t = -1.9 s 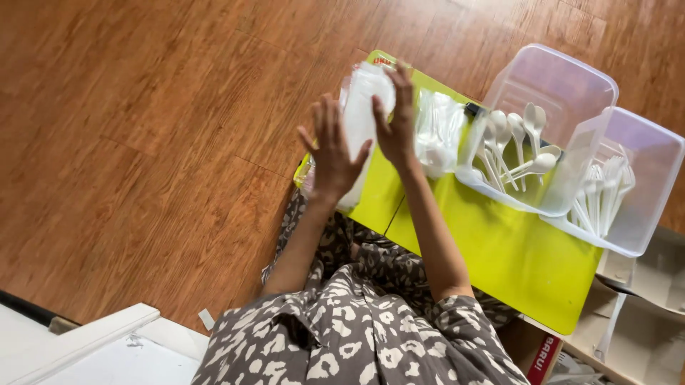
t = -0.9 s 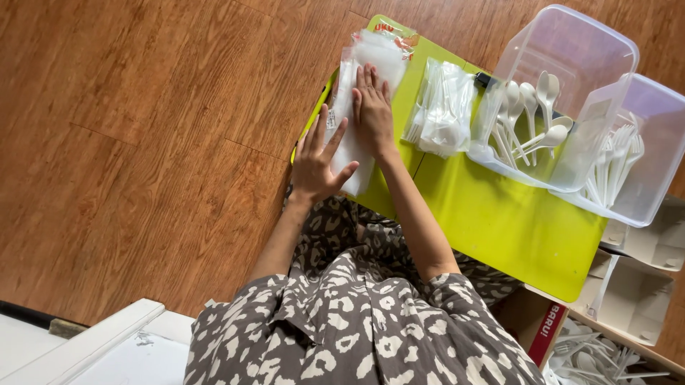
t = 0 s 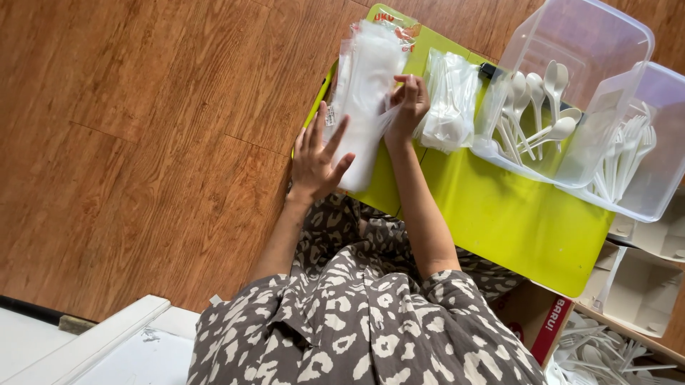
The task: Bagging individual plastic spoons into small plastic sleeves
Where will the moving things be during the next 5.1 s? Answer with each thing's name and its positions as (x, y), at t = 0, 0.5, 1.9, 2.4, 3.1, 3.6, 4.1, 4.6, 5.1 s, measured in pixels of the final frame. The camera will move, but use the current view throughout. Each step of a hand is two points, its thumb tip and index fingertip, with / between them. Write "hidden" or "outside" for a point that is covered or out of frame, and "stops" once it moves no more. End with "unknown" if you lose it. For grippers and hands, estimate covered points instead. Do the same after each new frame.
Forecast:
clear plastic sleeve: (371, 112) (401, 142) (442, 238) (467, 262) (480, 241) (499, 224) (502, 221) (463, 243) (489, 229)
left hand: (356, 155)/(350, 116) (353, 142)/(348, 119) (416, 229)/(433, 178) (463, 246)/(467, 243) (447, 199)/(453, 170) (447, 192)/(440, 204) (438, 195)/(436, 196) (499, 233)/(507, 199) (499, 225)/(520, 190)
right hand: (414, 75)/(397, 75) (453, 104)/(439, 122) (463, 197)/(465, 165) (483, 231)/(486, 216) (512, 270)/(515, 273) (569, 234)/(555, 235) (581, 235)/(563, 237) (495, 207)/(503, 203) (627, 162)/(633, 157)

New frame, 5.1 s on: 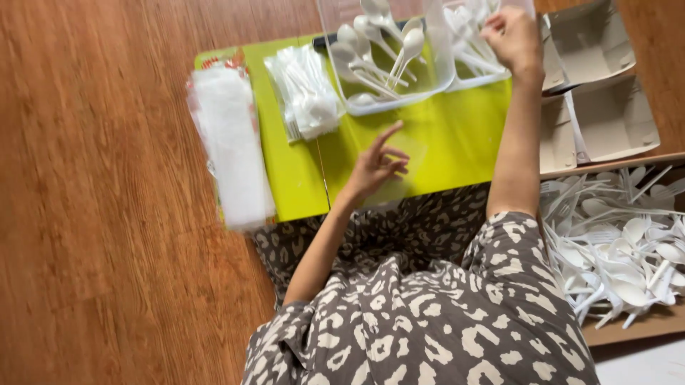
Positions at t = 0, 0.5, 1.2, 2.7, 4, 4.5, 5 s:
clear plastic sleeve: (394, 174) (391, 173) (391, 177) (390, 187) (384, 188) (388, 186) (388, 193)
white plastic fork: hidden (485, 0) (462, 122) (431, 152) (405, 163) (409, 163) (410, 168)
white plastic spoon: hidden hidden hidden hidden (465, 77) (448, 129) (407, 142)
left hand: (405, 164)/(397, 124) (403, 159)/(403, 134) (409, 172)/(399, 134) (411, 176)/(414, 155) (405, 171)/(398, 148) (409, 170)/(405, 147) (404, 172)/(407, 158)
right hand: (482, 33)/(483, 26) (493, 22)/(493, 19) (446, 136)/(451, 124) (434, 134)/(427, 127) (433, 97)/(444, 100) (430, 137)/(434, 133) (407, 153)/(420, 124)

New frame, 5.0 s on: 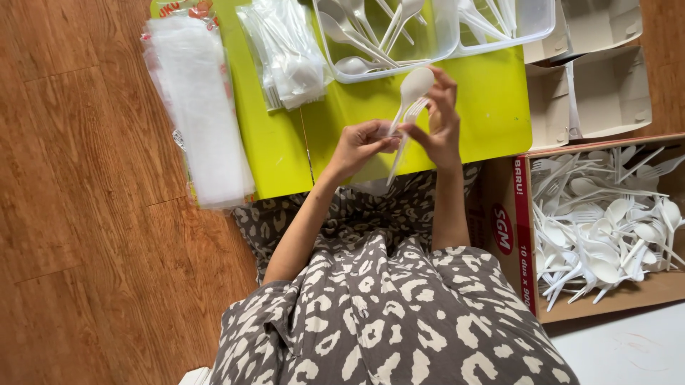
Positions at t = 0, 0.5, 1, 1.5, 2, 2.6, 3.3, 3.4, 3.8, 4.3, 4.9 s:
clear plastic sleeve: (378, 166) (375, 162) (377, 167) (359, 185) (361, 168) (361, 141) (372, 129) (371, 129) (376, 124) (362, 150) (355, 177)
white plastic fork: (404, 139) (396, 151) (391, 160) (366, 183) (368, 167) (370, 152) (376, 149) (376, 149) (381, 154) (369, 162) (362, 176)
white plastic spoon: (402, 110) (387, 137) (381, 150) (363, 170) (356, 168) (351, 163) (355, 149) (354, 150) (357, 147) (353, 162) (346, 176)
left hand: (396, 144)/(400, 128) (394, 141)/(396, 124) (397, 140)/(396, 126) (392, 154)/(389, 132) (373, 189)/(369, 152) (371, 169)/(369, 148) (365, 159)/(359, 148) (366, 159)/(358, 147) (374, 177)/(363, 151) (352, 144)/(351, 135) (338, 151)/(343, 145)
right hand: (401, 123)/(418, 90) (404, 104)/(399, 90) (400, 122)/(401, 110) (394, 156)/(393, 147) (404, 141)/(391, 129) (374, 144)/(380, 93) (380, 161)/(398, 86) (374, 165)/(381, 109) (380, 135)/(379, 129) (370, 139)/(369, 130) (372, 140)/(368, 145)

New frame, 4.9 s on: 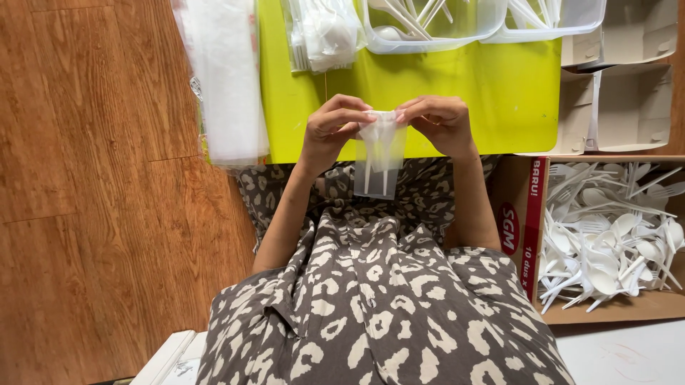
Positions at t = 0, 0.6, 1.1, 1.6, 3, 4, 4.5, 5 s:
clear plastic sleeve: (379, 152) (386, 141) (375, 144) (336, 106) (323, 6) (315, 17) stops
white plastic fork: (386, 152) (394, 139) (384, 143) (346, 103) hidden hidden hidden hidden
white plastic spoon: (369, 150) (377, 138) (366, 142) (325, 108) hidden hidden hidden hidden
clear plastic sleeve: hidden hidden hidden hidden (222, 70) (222, 70) (222, 70) (193, 95)
left hand: (366, 122)/(373, 116) (368, 117)/(365, 102) (352, 109)/(351, 104) (322, 103)/(320, 94) (357, 28)/outside (230, 95)/(211, 69) (214, 125)/(193, 124) (173, 146)/(175, 135)
right hand: (402, 116)/(398, 120) (391, 117)/(397, 104) (383, 118)/(387, 98) (366, 99)/(379, 60) (332, 114)/(326, 100) (317, 127)/(308, 114) (239, 144)/(220, 104) (247, 140)/(248, 86)

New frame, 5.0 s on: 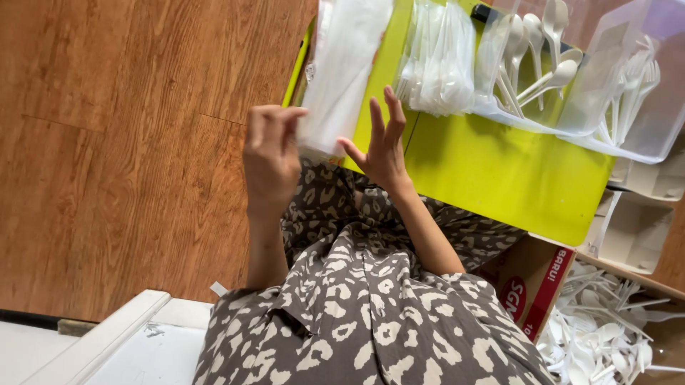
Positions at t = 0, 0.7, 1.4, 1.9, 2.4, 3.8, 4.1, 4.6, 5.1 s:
clear plastic sleeve: (337, 86) (465, 192) (490, 192) (495, 185) (494, 188) (495, 193) (485, 195) stops
white plastic fork: hidden hidden hidden hidden (667, 120) (524, 160) (519, 168) (522, 166) (520, 171)
left hand: (296, 122)/(304, 114) (502, 169)/(526, 120) (513, 171)/(508, 163) (514, 162)/(516, 153) (517, 165)/(517, 164) (513, 172)/(519, 162) (509, 173)/(516, 163) (513, 172)/(520, 163) (515, 172)/(513, 166)
right hand: (336, 138)/(370, 95) (454, 217)/(453, 210) (643, 119)/(649, 109) (635, 97)/(631, 95) outside (541, 172)/(541, 166) (601, 95)/(605, 98) unknown

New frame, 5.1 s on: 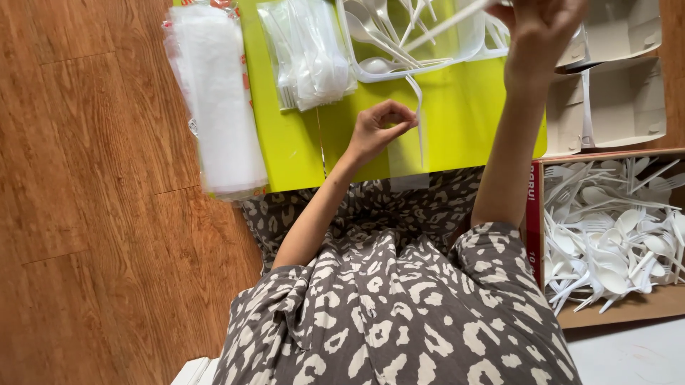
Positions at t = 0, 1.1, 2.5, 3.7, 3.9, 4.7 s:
clear plastic sleeve: (407, 155) (409, 159) (376, 188) (363, 185) (360, 183) (352, 182)
white plastic fork: (420, 121) (420, 130) (394, 161) (386, 166) (380, 165) (357, 187)
white plastic spoon: hidden (406, 112) (377, 146) (368, 147) (364, 151) (351, 173)
left hand: (415, 124)/(411, 118) (413, 132)/(400, 101) (400, 156)/(384, 130) (381, 148)/(377, 142) (378, 149)/(375, 138) (386, 175)/(373, 126)

